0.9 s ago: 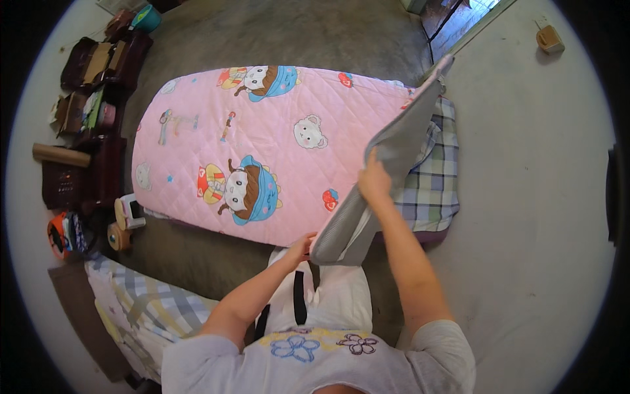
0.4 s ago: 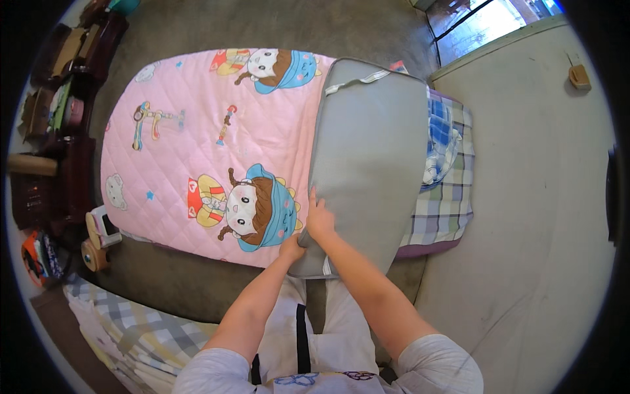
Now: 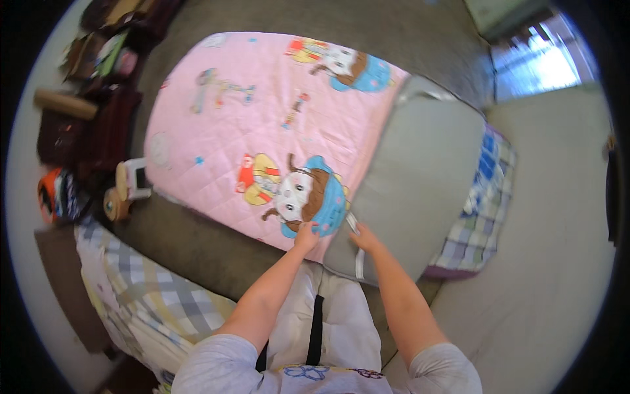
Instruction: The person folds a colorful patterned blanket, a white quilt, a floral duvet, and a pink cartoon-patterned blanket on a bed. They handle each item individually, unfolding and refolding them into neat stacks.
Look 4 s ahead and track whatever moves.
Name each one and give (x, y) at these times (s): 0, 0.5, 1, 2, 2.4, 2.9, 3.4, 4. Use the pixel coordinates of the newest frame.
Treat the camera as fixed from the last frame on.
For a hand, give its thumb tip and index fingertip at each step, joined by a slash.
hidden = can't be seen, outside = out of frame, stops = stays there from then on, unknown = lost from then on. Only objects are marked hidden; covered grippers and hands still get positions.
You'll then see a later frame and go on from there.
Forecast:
pink cartoon-patterned blanket with gray backing: (310, 148) (296, 135) (291, 135) (341, 158) (344, 161) (348, 166) (338, 151) (318, 147)
left hand: (317, 232)/(315, 223) (175, 181)/(163, 173) (152, 147)/(149, 135) (302, 223)/(309, 199) (315, 213)/(318, 187) (317, 197)/(318, 171) (266, 160)/(271, 151) (235, 141)/(230, 129)
right hand: (349, 234)/(357, 223) (256, 223)/(255, 199) (209, 158)/(219, 150) (318, 159)/(337, 151) (432, 219)/(445, 227) (431, 249)/(446, 241) (293, 207)/(319, 162) (222, 189)/(223, 166)

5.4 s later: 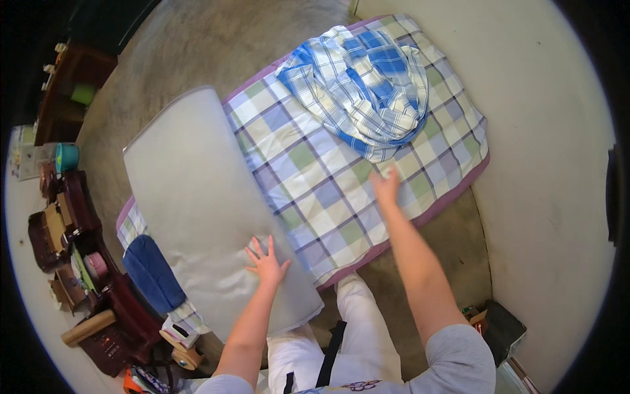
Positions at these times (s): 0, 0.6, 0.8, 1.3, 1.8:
blue and white plaid cloth: (359, 91) (314, 135) (256, 210) (224, 253) (191, 257)
left hand: (285, 263)/(268, 239) (241, 196)/(278, 187) (192, 253)/(204, 235) (208, 300)/(194, 293) (106, 315)/(109, 294)
right hand: (370, 178)/(385, 170) (335, 184)/(335, 163) (290, 293)/(289, 264) (244, 293)/(244, 279) (135, 370)/(115, 346)

